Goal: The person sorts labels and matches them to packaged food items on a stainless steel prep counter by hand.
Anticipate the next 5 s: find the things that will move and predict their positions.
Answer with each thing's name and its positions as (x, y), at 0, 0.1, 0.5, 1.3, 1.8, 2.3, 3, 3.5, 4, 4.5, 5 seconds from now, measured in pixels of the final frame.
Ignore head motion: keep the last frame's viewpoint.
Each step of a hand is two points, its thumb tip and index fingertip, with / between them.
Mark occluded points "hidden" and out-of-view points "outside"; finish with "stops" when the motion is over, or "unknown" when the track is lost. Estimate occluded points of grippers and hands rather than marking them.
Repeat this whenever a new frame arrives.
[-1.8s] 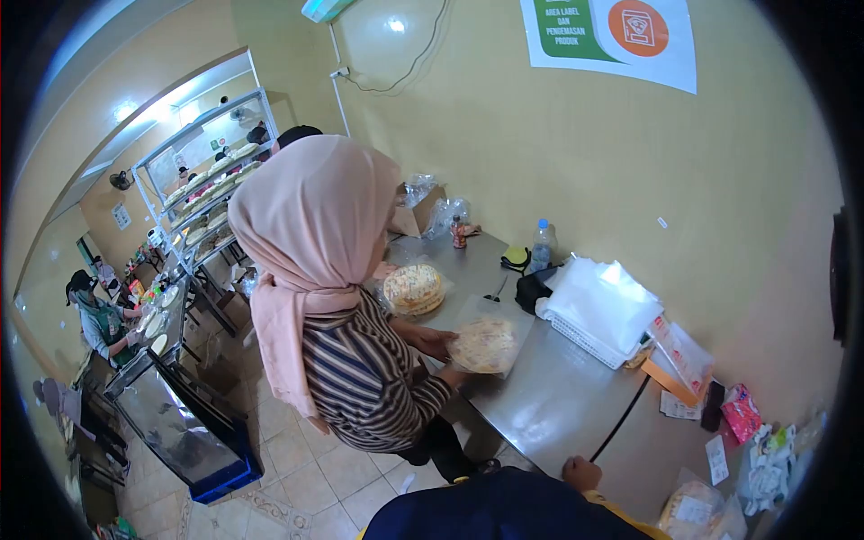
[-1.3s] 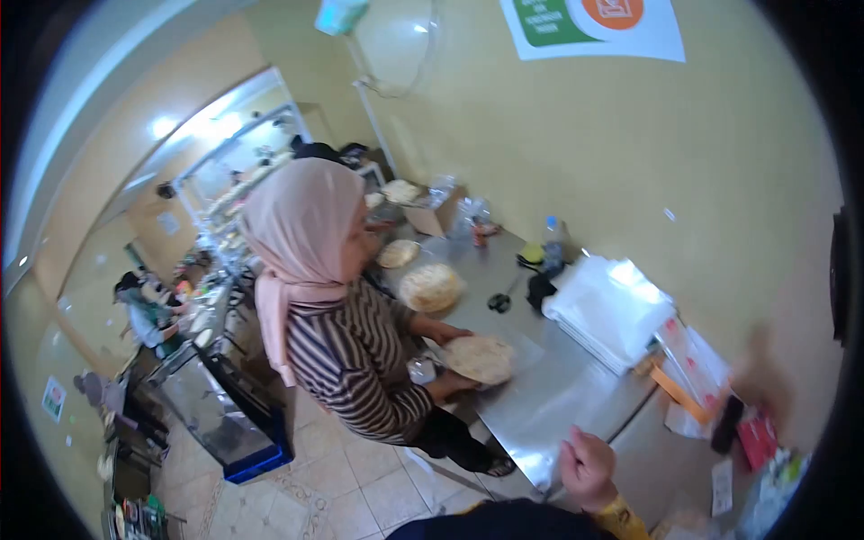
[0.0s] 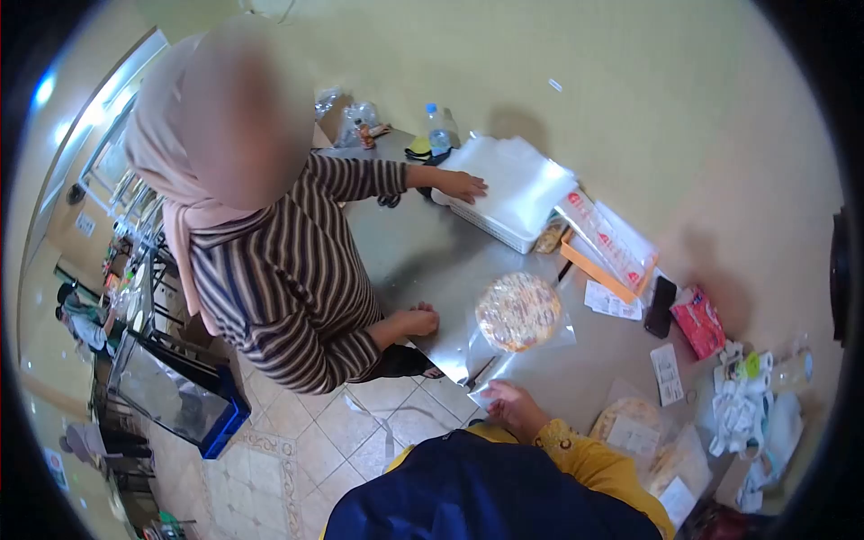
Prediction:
pizza in clear plastic bag: (517, 312) (517, 312) (517, 312) (517, 312) (517, 312) (517, 312) (517, 312) (546, 320) (542, 321) (542, 330) (626, 438)
white printed label: hidden hidden hidden hidden (424, 392) (513, 383) (543, 325) (546, 314) (548, 310) (544, 312) (643, 428)
left hand: (402, 419)/(404, 414) (399, 423)/(401, 419) (398, 420)/(400, 414) (386, 366)/(404, 362) (397, 375)/(415, 379) (386, 359)/(404, 363) (395, 370)/(412, 371) (380, 370)/(398, 373) unknown
right hand: (496, 385)/(488, 387) (497, 374)/(489, 377) (487, 347)/(481, 356) (401, 378)/(413, 373) (422, 405)/(434, 398) (508, 400)/(511, 395) (518, 346)/(542, 336) (510, 334)/(540, 323) (513, 326)/(537, 316) (558, 329)/(557, 322) (643, 451)/(639, 450)

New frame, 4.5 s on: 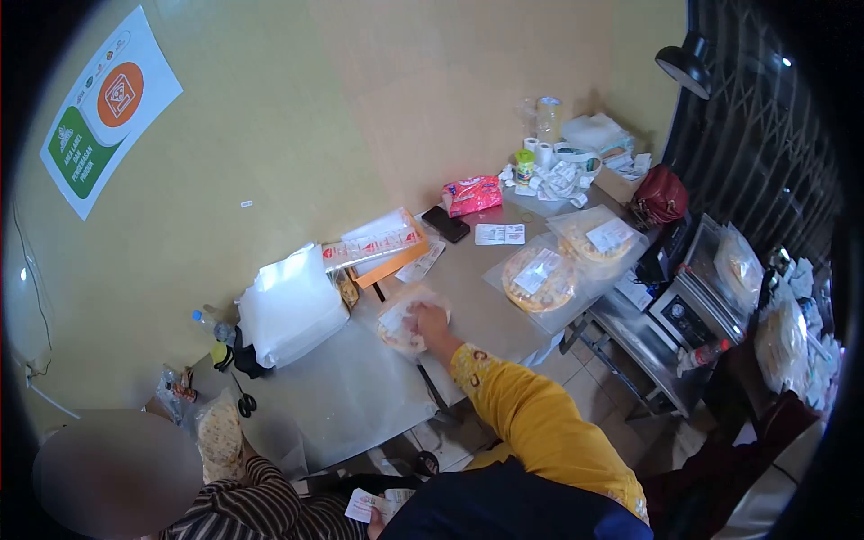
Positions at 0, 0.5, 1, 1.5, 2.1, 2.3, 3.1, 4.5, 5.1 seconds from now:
stack of white paper labels: hidden hidden (423, 366) (434, 371) (429, 410) (427, 431) (412, 512) (447, 404) (448, 402)
pizza in clear plastic bag: (409, 321) (534, 275) stops
white printed label: (398, 317) (533, 259) stops
right hand: (414, 307)/(408, 306) (550, 258)/(548, 263) (516, 296)/(514, 293) (467, 339)/(462, 334) (451, 378)/(446, 379) (450, 402)/(444, 402) (432, 522)/(432, 517) (471, 392)/(469, 389) (474, 388)/(474, 382)

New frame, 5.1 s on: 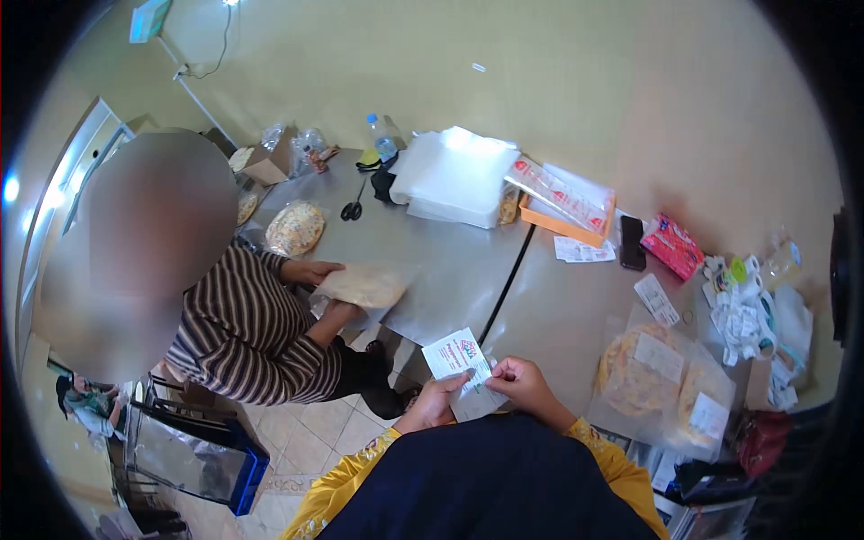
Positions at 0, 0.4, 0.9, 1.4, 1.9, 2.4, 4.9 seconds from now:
stack of white paper labels: (460, 367) (409, 381) (366, 395) (341, 393) (387, 377) (429, 364) (372, 339)
white printed label: hidden hidden hidden (450, 350) (498, 330) (543, 320) (667, 337)
left hand: (467, 373)/(477, 361) (412, 391)/(425, 378) (350, 408)/(373, 396) (340, 401)/(364, 390) (384, 382)/(401, 373) (430, 365)/(442, 358) (367, 343)/(383, 335)
right hand: (487, 382)/(494, 379) (435, 396)/(445, 395) (388, 408)/(393, 405) (446, 364)/(449, 364) (493, 343)/(495, 347) (547, 333)/(548, 336) (651, 362)/(655, 356)

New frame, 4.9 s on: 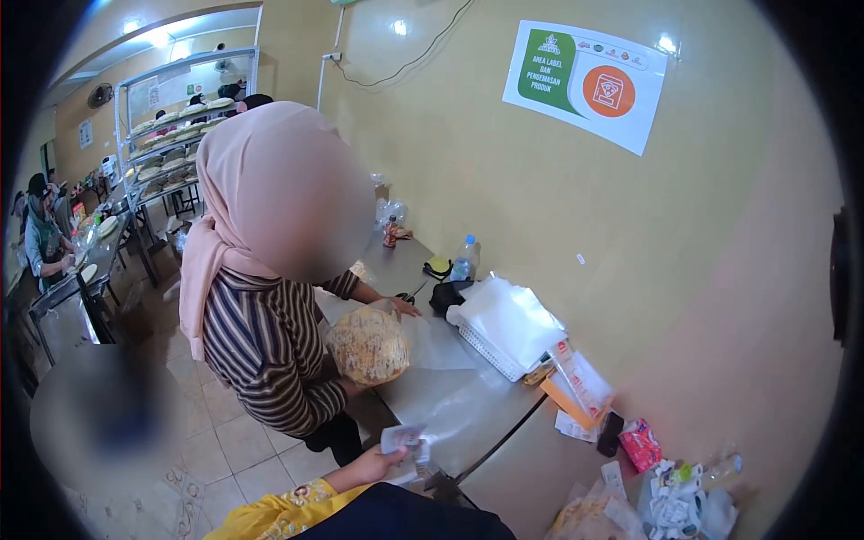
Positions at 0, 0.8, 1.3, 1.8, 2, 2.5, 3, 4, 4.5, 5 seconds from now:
stack of white paper labels: (404, 444) (306, 507) (338, 459) (289, 463) (270, 463) (287, 466) (370, 470) (438, 477) (420, 479) (448, 468)
pizza in clear plastic bag: (369, 346) (369, 346) (369, 346) (369, 346) (369, 346) (369, 346) (369, 346) (369, 346) (369, 346) (515, 443)
left hand: (402, 447)/(413, 444) (314, 508)/(324, 503) (341, 462)/(357, 459) (289, 455)/(312, 454) (267, 453)/(295, 457) (287, 455)/(315, 461) (355, 454)/(397, 466) (441, 478)/(451, 483) (424, 484)/(434, 486) (452, 470)/(461, 475)
right hand: (604, 530)/(607, 527) (409, 490)/(395, 479) (398, 480)/(398, 472) (331, 479)/(332, 474) (310, 477)/(307, 469) (322, 487)/(323, 482) (369, 484)/(371, 482) (461, 484)/(461, 485) (463, 471)/(456, 479) (534, 470)/(533, 474)

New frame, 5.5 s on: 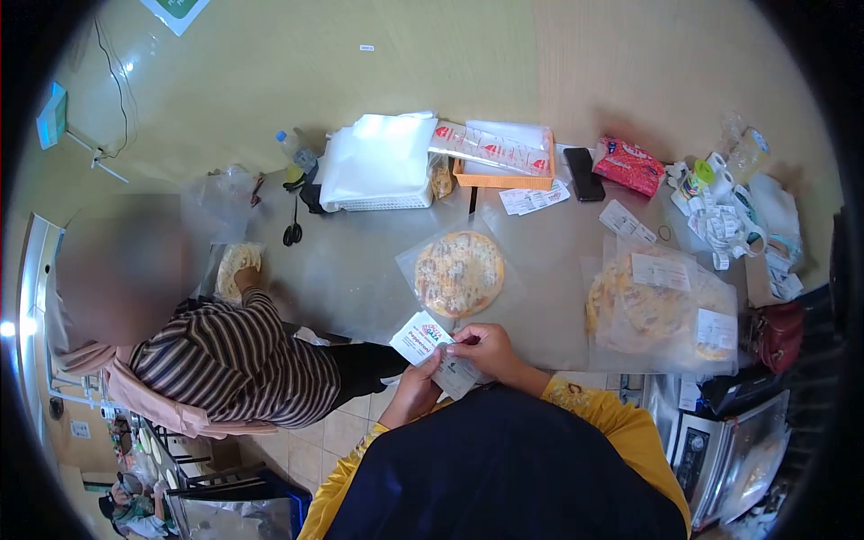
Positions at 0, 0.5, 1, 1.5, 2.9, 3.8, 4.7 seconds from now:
stack of white paper labels: (429, 348) (386, 343) (350, 342) (347, 349) (409, 356) (458, 358) (358, 356)
pizza in clear plastic bag: (459, 273) (459, 273) (459, 273) (459, 273) (494, 277) (720, 322) hidden
white printed label: hidden (425, 335) (498, 338) (490, 295) (488, 259) (731, 298) hidden
left hand: (436, 350)/(449, 341) (390, 346)/(407, 337) (352, 345)/(369, 338) (350, 351)/(366, 344) (409, 355)/(426, 341) (460, 359)/(478, 346) (356, 352)/(382, 343)
right hand: (451, 349)/(453, 342) (441, 338)/(447, 335) (505, 347)/(510, 343) (499, 298)/(504, 298) (496, 256)/(485, 254) (749, 337)/(742, 329) (414, 354)/(418, 347)

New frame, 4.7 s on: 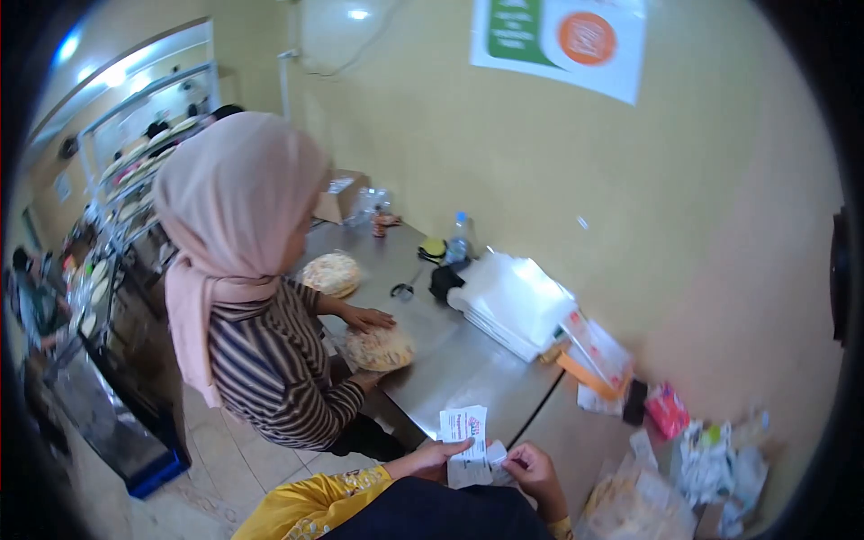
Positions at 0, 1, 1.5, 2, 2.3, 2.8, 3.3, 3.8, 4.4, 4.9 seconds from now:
stack of white paper labels: (464, 443) (367, 410) (449, 464) (447, 510) (427, 515) (435, 515) hidden hidden hidden hidden
left hand: (471, 440)/(487, 444) (368, 409)/(390, 407) (449, 464)/(466, 458) (446, 510)/(456, 501) (429, 514)/(435, 507) (436, 513)/(445, 508) (428, 499)/(419, 500) (420, 446)/(409, 445) (412, 420)/(402, 418) (449, 367)/(441, 366)
right hand: (505, 464)/(509, 461) (407, 408)/(409, 390) (490, 470)/(484, 458) (484, 505)/(474, 499) (460, 508)/(453, 504) (469, 433)/(475, 387) (598, 477)/(582, 455) (540, 443)/(527, 427) (564, 428)/(550, 400) (614, 430)/(610, 380)

